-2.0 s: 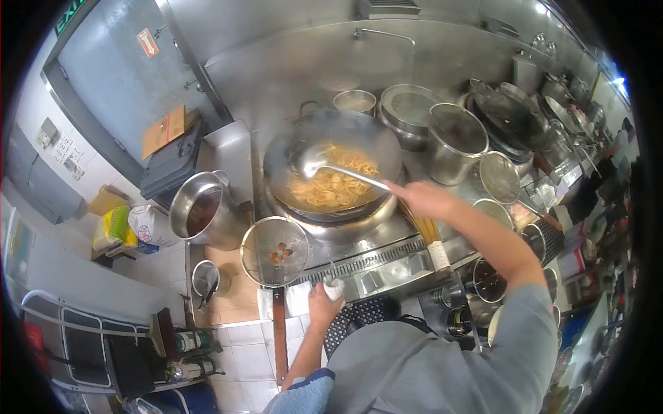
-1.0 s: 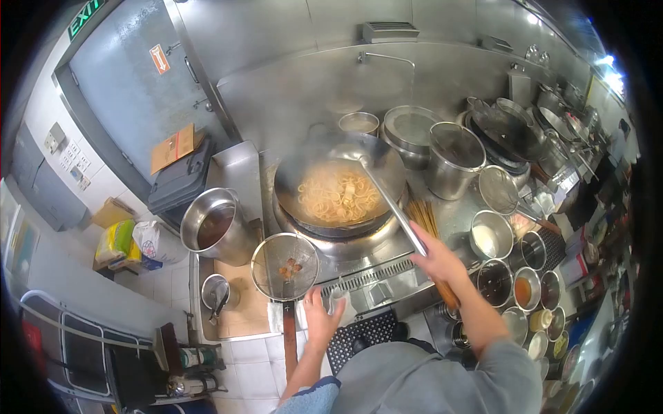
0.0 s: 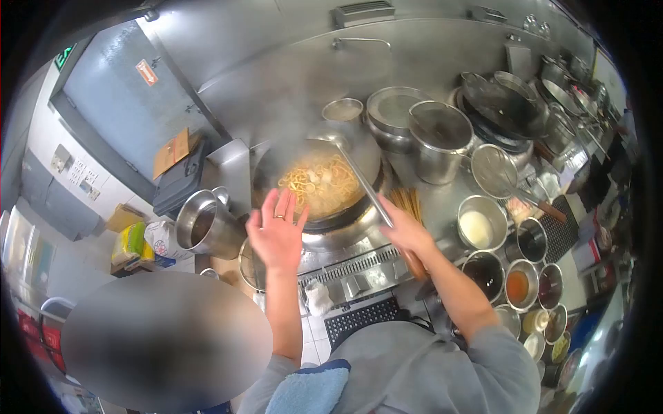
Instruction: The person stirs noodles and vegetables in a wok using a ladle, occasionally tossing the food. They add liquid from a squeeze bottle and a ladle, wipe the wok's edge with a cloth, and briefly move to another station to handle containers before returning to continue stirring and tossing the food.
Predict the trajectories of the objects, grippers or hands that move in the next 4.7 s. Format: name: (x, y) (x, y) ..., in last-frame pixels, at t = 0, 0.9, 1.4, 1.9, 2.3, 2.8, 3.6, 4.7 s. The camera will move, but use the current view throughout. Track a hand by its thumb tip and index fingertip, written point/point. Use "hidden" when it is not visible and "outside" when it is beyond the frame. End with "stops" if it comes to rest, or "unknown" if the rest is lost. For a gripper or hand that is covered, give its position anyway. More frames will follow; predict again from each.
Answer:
long steel ladle with wooden handle: (368, 188) (356, 203) (356, 203) (356, 203) (356, 203) (356, 203) (356, 203) (341, 207)
squeeze bottle of dark sauce: hidden (540, 397) (540, 397) (540, 397) (540, 397) (559, 394) (404, 333) (282, 179)
left hand: (255, 210)/(277, 193) (493, 387)/(502, 380) outside outside (354, 349)/(357, 346) (397, 341)/(397, 337) (413, 359)/(398, 330) (267, 195)/(270, 171)
right hand: (383, 229)/(381, 194) (461, 402)/(464, 402) outside/(474, 409) outside outside/(499, 413) unknown

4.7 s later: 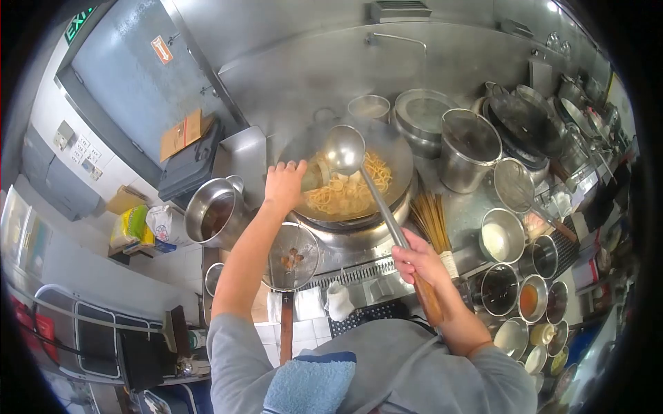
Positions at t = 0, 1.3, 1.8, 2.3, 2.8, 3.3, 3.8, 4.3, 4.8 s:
long steel ladle with wooden handle: (385, 212) (384, 181) (378, 198) (394, 203) (394, 203) (394, 203) (382, 194) (379, 164) (396, 192)
white folded cloth: (339, 301) (339, 301) (339, 301) (339, 301) (339, 301) (337, 297) (344, 290) (325, 294) (352, 237)
squeeze bottle of dark sauce: (312, 174) (266, 217) (288, 273) (461, 310) (559, 397) hidden hidden hidden hidden
left hand: (297, 190)/(302, 164) (279, 217)/(261, 204) (297, 284)/(284, 261) (467, 341)/(472, 296) (474, 387)/(485, 378) (367, 320)/(357, 306) (349, 298)/(333, 291) (301, 293)/(323, 280) (335, 224)/(352, 225)
right hand: (395, 250)/(389, 235) (400, 224)/(395, 195) (391, 231)/(388, 204) (453, 349)/(493, 305) unknown

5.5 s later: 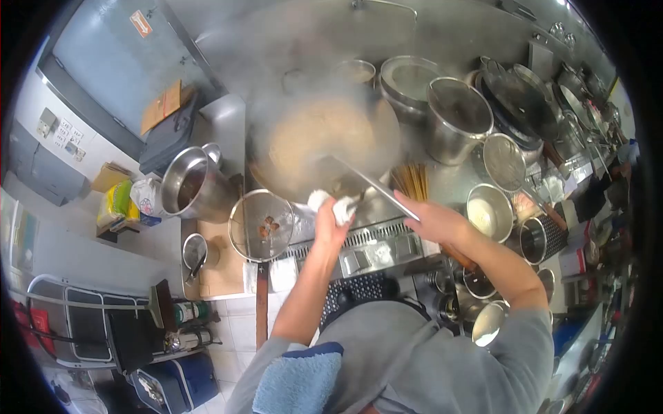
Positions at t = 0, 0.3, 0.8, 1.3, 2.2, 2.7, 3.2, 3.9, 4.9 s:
long steel ladle with wooden handle: (381, 189) (360, 174) (379, 186) (382, 183) (367, 171) (403, 212) (365, 171) (388, 194) (382, 139)
large black wok: (325, 145) (328, 165) (327, 155) (323, 150) (322, 142) (322, 143) (328, 164) (319, 144) (318, 137)
white folded cloth: (331, 206) (348, 238) (335, 223) (326, 203) (334, 209) (324, 198) (342, 239) (327, 190) (297, 273)
stir-fried noodles: (321, 142) (317, 135) (322, 146) (321, 139) (320, 140) (317, 138) (316, 120) (312, 154) (315, 146)
left hand: (333, 197)/(338, 195) (347, 229)/(352, 226) (334, 209)/(337, 203) (328, 199)/(332, 195) (334, 206)/(337, 202) (320, 190)/(323, 187) (341, 230)/(344, 224) (321, 182)/(327, 179) (274, 262)/(301, 249)
right hand: (408, 224)/(398, 191) (389, 215)/(383, 184) (404, 216)/(391, 183) (414, 235)/(402, 196) (386, 213)/(378, 184) (444, 259)/(425, 223) (387, 214)/(381, 184) (410, 260)/(409, 224) (377, 164)/(380, 142)

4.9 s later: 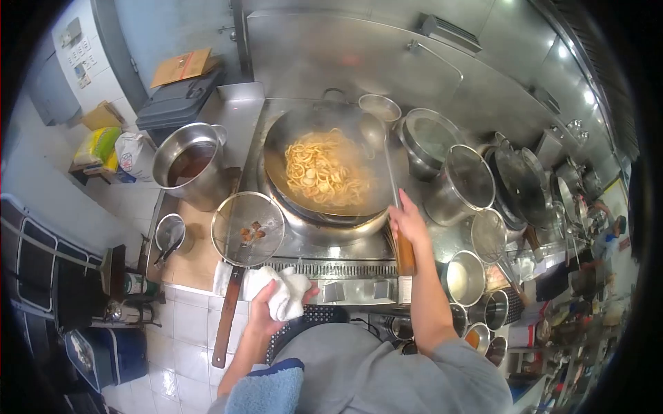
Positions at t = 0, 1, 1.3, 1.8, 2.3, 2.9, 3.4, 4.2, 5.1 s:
long steel ladle with wooden handle: (393, 184) (420, 221) (396, 248) (373, 212) (376, 228) (436, 256) (414, 212) (402, 230) (428, 227)
large black wok: (333, 161) (333, 161) (338, 160) (342, 176) (336, 187) (334, 166) stops
white folded cloth: (280, 291) (323, 230) (329, 215) (331, 244) (329, 245) (323, 213) (297, 277) (315, 287) (328, 283)
stir-fried noodles: (327, 169) (353, 177) (355, 173) (347, 168) (335, 194) (337, 184) (339, 177) (337, 175) (340, 170)
left hand: (270, 278)/(296, 271) (316, 209)/(333, 219) (336, 207)/(338, 206) (347, 248)/(342, 242) (333, 238)/(337, 236) (327, 205)/(330, 205) (296, 262)/(310, 262) (317, 276)/(328, 277) (334, 279)/(340, 279)
right hand: (389, 209)/(395, 189) (459, 282)/(453, 241) (413, 284)/(410, 252) (383, 254)/(384, 226) (380, 250)/(382, 222) (464, 301)/(455, 265) (411, 241)/(420, 217) (402, 263)/(411, 240) (462, 269)/(447, 231)

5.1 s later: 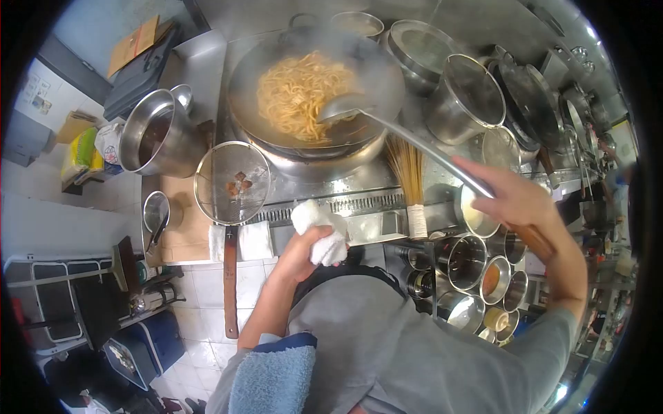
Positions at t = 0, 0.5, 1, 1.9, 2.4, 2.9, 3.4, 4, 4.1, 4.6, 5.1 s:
long steel ladle with wooden handle: (433, 153) (418, 157) (458, 166) (367, 147) (385, 170) (379, 161) (369, 147) (383, 160) (381, 171) (370, 140) (343, 98)
large black wok: (316, 90) (316, 90) (316, 90) (322, 118) (322, 106) (324, 109) (320, 109) (315, 114) (311, 101) (310, 88) (310, 88)
white folded cloth: (321, 232) (325, 225) (304, 172) (325, 213) (324, 198) (320, 197) (327, 204) (314, 199) (310, 167) (301, 239) (296, 207)
stir-fried noodles: (307, 95) (317, 90) (312, 87) (318, 72) (316, 90) (314, 84) (314, 78) (311, 82) (308, 92) (302, 97) (301, 97)
left hand: (326, 228)/(336, 224) (330, 219)/(338, 216) (294, 150)/(319, 154) (328, 204)/(334, 198) (328, 183)/(333, 178) (323, 192)/(325, 184) (329, 197)/(333, 191) (319, 189)/(326, 186) (314, 157)/(320, 154) (301, 231)/(307, 221) (296, 198)/(310, 187)
right hand: (481, 208)/(459, 157) (460, 210)/(440, 161) (514, 234)/(491, 179) (384, 207)/(388, 163) (410, 224)/(407, 176) (399, 218)/(402, 173) (390, 202)/(393, 160) (403, 229)/(408, 187) (400, 247)/(406, 209) (363, 162)/(377, 135) (352, 123)/(351, 99)

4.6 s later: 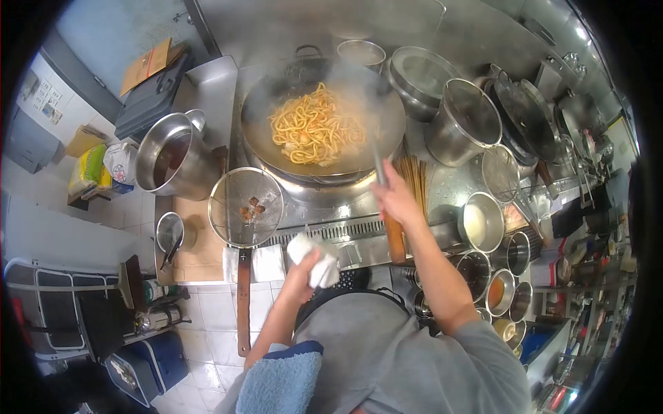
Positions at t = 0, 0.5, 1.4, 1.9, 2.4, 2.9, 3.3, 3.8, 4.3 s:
long steel ladle with wooden handle: (378, 166) (353, 127) (407, 203) (386, 185) (411, 193) (387, 182) (386, 190) (379, 179) (372, 174)
large black wok: (323, 119) (323, 119) (332, 130) (325, 130) (322, 126) (323, 118) (323, 118) (327, 115) (334, 127)
white folded cloth: (315, 260) (312, 229) (326, 190) (327, 185) (322, 182) (319, 252) (318, 243) (325, 175) (333, 203)
stir-fried noodles: (316, 126) (315, 126) (338, 125) (328, 130) (319, 135) (323, 121) (322, 116) (329, 115) (332, 114)
left hand: (316, 252)/(320, 243) (313, 220)/(325, 211) (328, 179)/(331, 177) (330, 175)/(334, 173) (326, 174)/(330, 170) (321, 241)/(329, 241) (322, 235)/(331, 231) (328, 163)/(334, 163) (334, 195)/(336, 193)
right hand: (372, 186)/(384, 161) (362, 151)/(360, 128) (438, 246)/(428, 208) (409, 230)/(405, 190) (447, 258)/(441, 213) (422, 227)/(412, 190) (428, 237)/(414, 201) (410, 229)/(405, 193) (392, 220)/(391, 181)

